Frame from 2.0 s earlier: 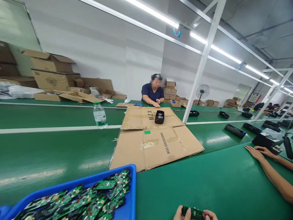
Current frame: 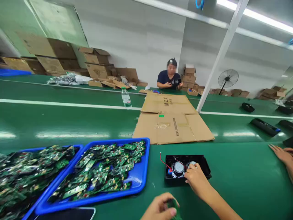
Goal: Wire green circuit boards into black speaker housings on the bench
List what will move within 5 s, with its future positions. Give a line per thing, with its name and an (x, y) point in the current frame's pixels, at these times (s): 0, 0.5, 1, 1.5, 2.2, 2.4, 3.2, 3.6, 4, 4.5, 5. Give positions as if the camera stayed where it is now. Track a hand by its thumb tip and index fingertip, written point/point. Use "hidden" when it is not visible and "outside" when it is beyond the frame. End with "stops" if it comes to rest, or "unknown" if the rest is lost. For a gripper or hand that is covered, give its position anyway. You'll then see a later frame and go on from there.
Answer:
green circuit board: hidden (148, 194) (144, 195) (153, 194) (162, 192) (164, 191) outside (186, 204) (187, 196) stops
black speaker housing: (187, 168) (198, 195) stops
right hand: (186, 180)/(186, 181) (185, 203)/(182, 199) (168, 183)/(165, 174) (172, 184)/(169, 188) (169, 195)/(165, 198) (170, 195)/(166, 200) (214, 207)/(205, 207) (206, 205)/(199, 207) (204, 211)/(199, 213) (195, 198)/(193, 204) (196, 197)/(193, 205)

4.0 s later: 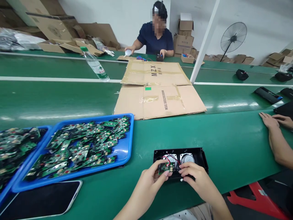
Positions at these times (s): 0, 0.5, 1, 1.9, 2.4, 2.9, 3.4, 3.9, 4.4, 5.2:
left hand: (170, 171)/(171, 163) (170, 171)/(171, 162) (169, 171)/(171, 163) (166, 172)/(173, 167) (164, 170)/(165, 165) (166, 168)/(168, 160) (169, 169)/(174, 161) (168, 167)/(174, 168) (168, 168)/(174, 170) (162, 169)/(166, 162)
right hand: (184, 177)/(179, 178) (176, 168)/(174, 172) (176, 167)/(174, 173) (172, 169)/(170, 169) (177, 156)/(172, 154) (182, 169)/(177, 173) (176, 168)/(176, 174) (175, 165)/(175, 164) (173, 165)/(172, 163) (193, 166)/(191, 161)

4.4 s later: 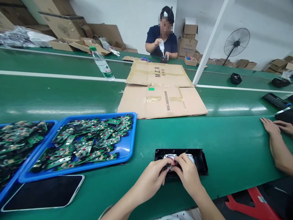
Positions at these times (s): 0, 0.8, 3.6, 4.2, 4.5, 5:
black speaker housing: (181, 162) (182, 163) (230, 159) stops
green circuit board: hidden hidden hidden (91, 180) (106, 180) (134, 164)
black speaker housing: (163, 60) (163, 60) (159, 90) (153, 121) (145, 141) (152, 139)
left hand: (169, 167)/(175, 169) (163, 167)/(167, 161) unknown
right hand: (174, 165)/(173, 163) (193, 167)/(191, 162) (154, 108)/(154, 105) (154, 152)/(152, 152) (146, 188)/(144, 190) (155, 173)/(154, 180)

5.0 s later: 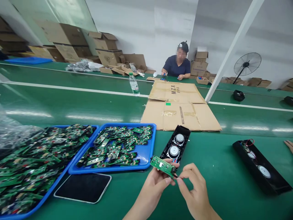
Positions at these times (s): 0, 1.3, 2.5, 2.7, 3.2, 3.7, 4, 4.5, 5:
green circuit board: (163, 167) (169, 172) (174, 193) (165, 182) (134, 164) (137, 171) (146, 174) (152, 177) (154, 180)
black speaker housing: (176, 146) (176, 146) (176, 147) (177, 146) (192, 175) stops
left hand: (171, 174)/(171, 162) (173, 182)/(176, 169) (170, 197)/(183, 201) (162, 188)/(173, 185) (136, 168)/(140, 162) (140, 172)/(138, 171) (147, 173)/(146, 167) (151, 175)/(153, 161) (157, 182)/(157, 166)
right hand: (180, 178)/(180, 185) (184, 174)/(183, 183) (183, 157)/(178, 149) (182, 158)/(180, 150) (173, 185)/(176, 175) (158, 166)/(155, 165) (157, 171)/(154, 175) (161, 174)/(157, 175) (161, 178)/(156, 176)

